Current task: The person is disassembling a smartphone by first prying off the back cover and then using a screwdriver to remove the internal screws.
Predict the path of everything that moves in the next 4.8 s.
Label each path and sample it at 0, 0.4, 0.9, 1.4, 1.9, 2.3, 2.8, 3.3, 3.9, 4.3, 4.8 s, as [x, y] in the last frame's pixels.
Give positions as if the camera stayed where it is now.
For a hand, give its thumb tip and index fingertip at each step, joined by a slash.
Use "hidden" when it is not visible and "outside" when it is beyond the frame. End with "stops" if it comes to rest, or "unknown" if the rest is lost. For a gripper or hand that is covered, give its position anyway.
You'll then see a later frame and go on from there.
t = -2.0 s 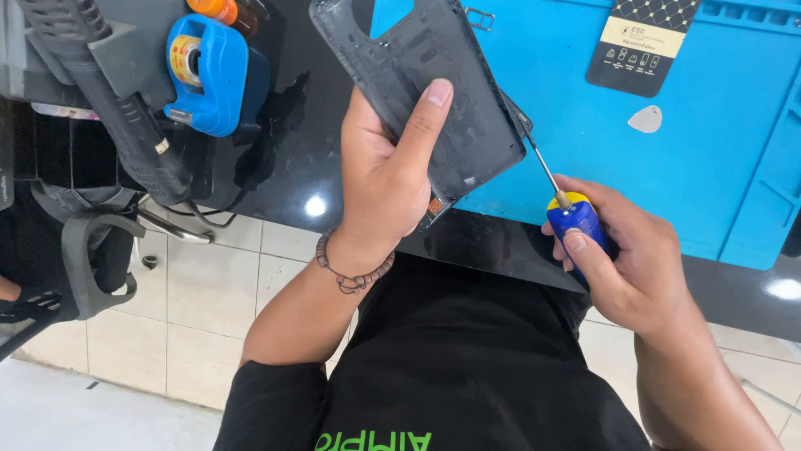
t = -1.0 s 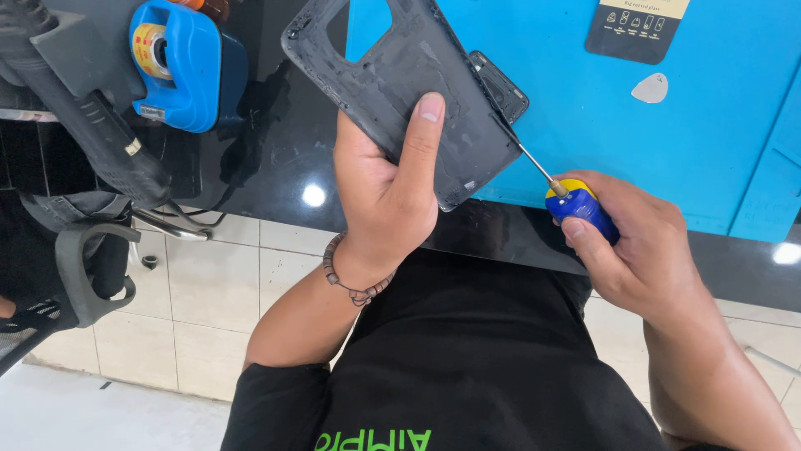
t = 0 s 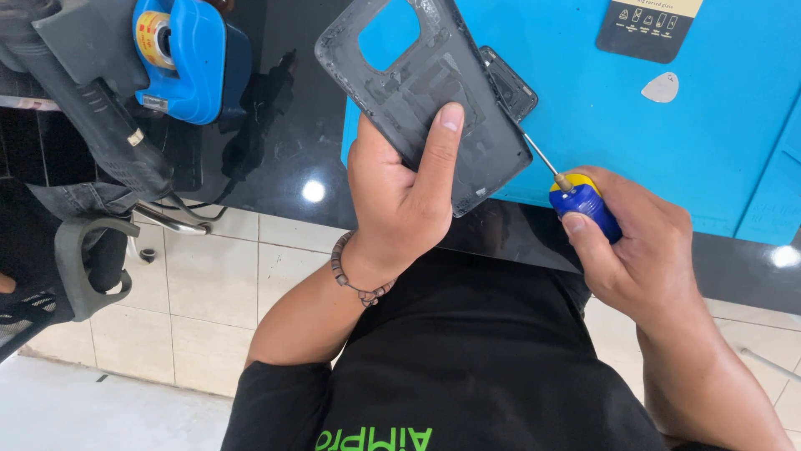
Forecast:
dark gray phone back cover: [424, 96] [431, 101] [429, 102] [431, 102] [437, 107] [441, 112] [443, 107] [442, 111] [441, 120] [441, 126] [433, 120]
blue and yellow electric screwdriver tool: [583, 209] [576, 205] [572, 206] [572, 203] [570, 200] [567, 196] [566, 196] [563, 191] [557, 182] [553, 174] [548, 169]
left hand: [448, 117]/[439, 101] [454, 123]/[445, 122] [452, 127]/[442, 121] [453, 121]/[449, 109] [457, 127]/[451, 110] [461, 129]/[455, 119] [461, 131]/[459, 118] [456, 132]/[456, 124] [450, 135]/[457, 117] [451, 141]/[455, 115] [438, 133]/[446, 103]
right hand: [574, 213]/[568, 185] [568, 208]/[561, 179] [563, 208]/[557, 180] [564, 206]/[558, 175] [563, 204]/[555, 175] [560, 199]/[554, 171] [560, 199]/[553, 165] [556, 194]/[547, 165] [547, 184]/[536, 156] [546, 179]/[534, 151] [539, 173]/[529, 149]

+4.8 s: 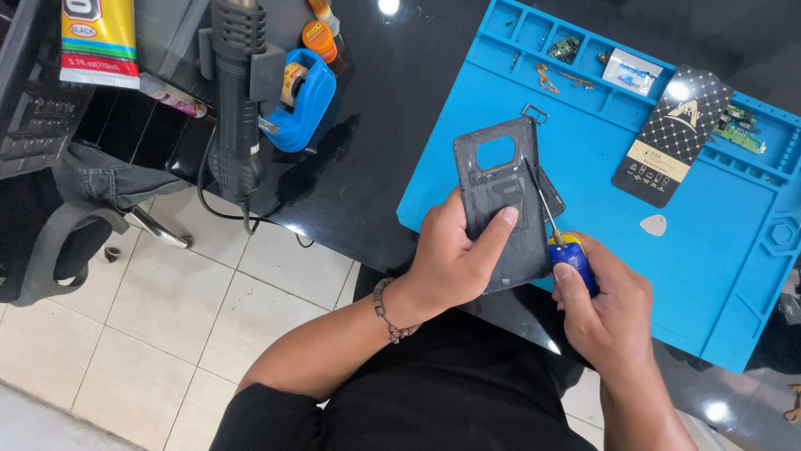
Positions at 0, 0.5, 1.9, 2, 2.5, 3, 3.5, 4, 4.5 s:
dark gray phone back cover: [503, 203] [501, 202] [491, 225] [486, 223] [493, 230] [493, 226] [492, 230] [495, 235] [504, 242]
left hand: [509, 213]/[512, 194] [509, 213]/[516, 182] [494, 194]/[494, 211] [495, 202]/[480, 234] [499, 203]/[486, 235] [500, 206]/[495, 231] [499, 212]/[498, 235] [500, 210]/[506, 228] [512, 223]/[496, 256]

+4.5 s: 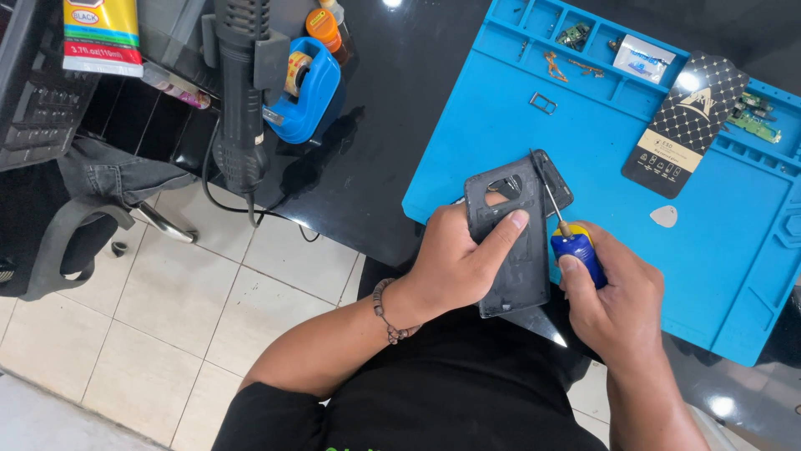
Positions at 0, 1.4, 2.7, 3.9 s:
dark gray phone back cover: [512, 233] [508, 220] [470, 176] [452, 158]
blue and yellow electric screwdriver tool: [577, 256] [572, 273] [561, 288] [543, 294]
left hand: [520, 213]/[504, 247] [517, 202]/[491, 238] [477, 159]/[447, 205] [446, 127]/[439, 167]
right hand: [573, 257]/[566, 231] [568, 275]/[562, 248] [558, 291]/[553, 266] [537, 298]/[535, 271]

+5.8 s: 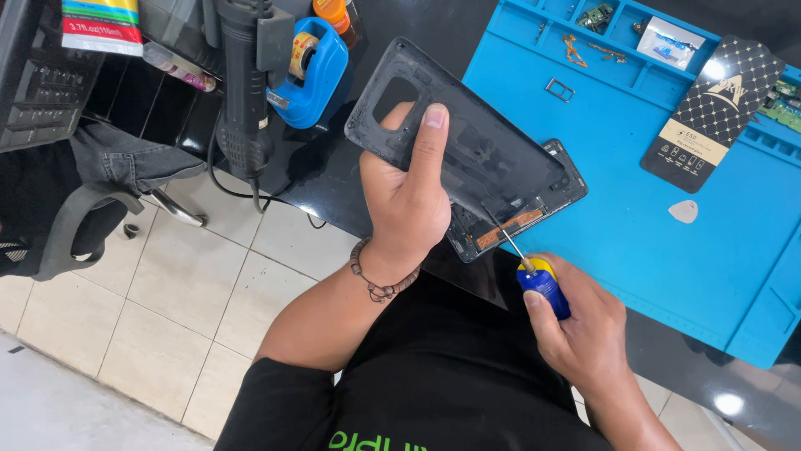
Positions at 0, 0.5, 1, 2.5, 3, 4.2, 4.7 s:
dark gray phone back cover: [456, 135] [449, 137] [458, 141] [546, 255] [494, 173] [483, 148] [468, 149]
blue and yellow electric screwdriver tool: [541, 286] [545, 283] [546, 282] [684, 250] [620, 278] [582, 286] [581, 279]
left hand: [438, 117]/[447, 112] [425, 112]/[438, 144] [429, 117]/[446, 137] [472, 245]/[518, 202] [499, 178]/[506, 169] [513, 166]/[523, 156] [502, 167]/[502, 157]
right hand: [535, 290]/[532, 263] [539, 287]/[536, 258] [540, 285]/[540, 257] [626, 248]/[655, 220] [603, 284]/[602, 251] [581, 281]/[549, 262] [568, 283]/[566, 254]

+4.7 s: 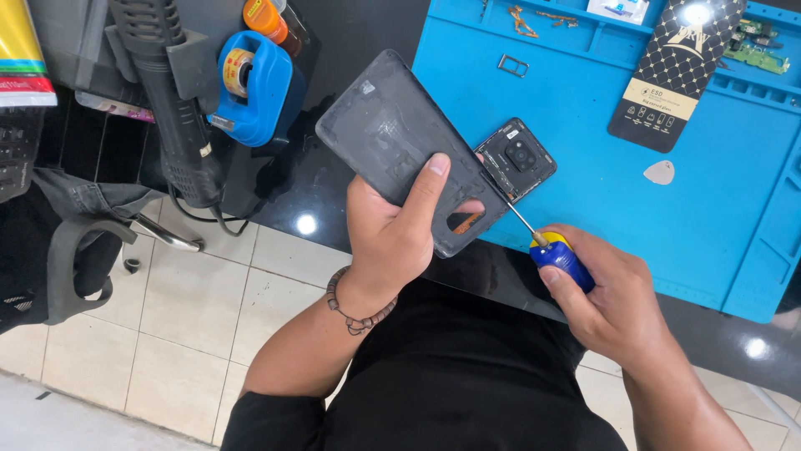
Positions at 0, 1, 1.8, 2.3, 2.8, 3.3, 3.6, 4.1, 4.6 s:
dark gray phone back cover: [411, 150] [408, 152] [409, 151] [424, 159] [417, 155] [411, 149] [405, 150] [402, 154] [428, 165]
left hand: [447, 165]/[448, 153] [444, 160]/[447, 170] [440, 160]/[444, 165] [461, 172]/[467, 164] [448, 161]/[453, 162] [431, 151]/[429, 130] [426, 153]/[417, 119] [434, 157]/[434, 149] [461, 178]/[466, 169]

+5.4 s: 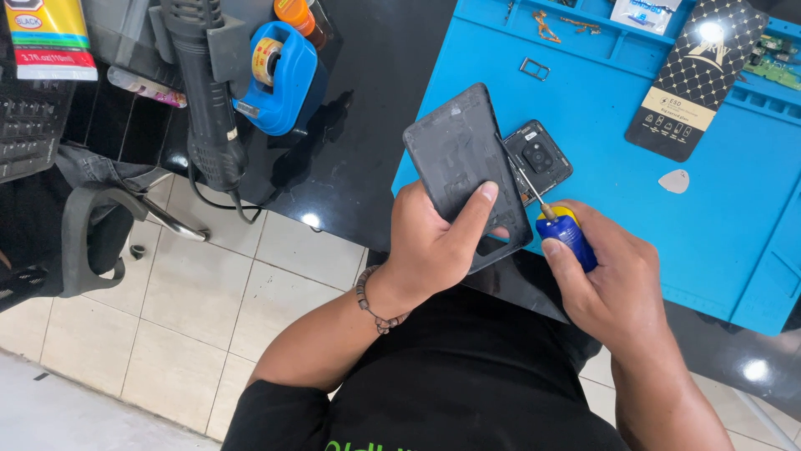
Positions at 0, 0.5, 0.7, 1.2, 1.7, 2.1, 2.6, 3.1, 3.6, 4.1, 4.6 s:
dark gray phone back cover: [467, 177] [470, 182] [472, 186] [478, 193] [484, 202] [455, 177] [439, 109] stops
blue and yellow electric screwdriver tool: [564, 238] [555, 230] [553, 227] [553, 225] [553, 217] [606, 223] [579, 295] [531, 342] [542, 351] stops
left hand: [493, 190]/[499, 187] [496, 195]/[499, 200] [497, 198]/[498, 206] [495, 203]/[500, 222] [502, 209]/[510, 207] [480, 190]/[476, 205] [450, 116]/[416, 71] [547, 266]/[536, 288] [567, 289]/[565, 313] [567, 293]/[561, 320] [569, 297]/[562, 324]
right hand: [552, 239]/[550, 212] [545, 232]/[541, 204] [544, 230]/[540, 203] [543, 224]/[544, 197] [544, 216]/[545, 189] [609, 211]/[585, 190] [601, 281]/[556, 247] [549, 332]/[509, 317] [569, 273]/[564, 281] [573, 265]/[569, 272] [581, 262]/[579, 264]

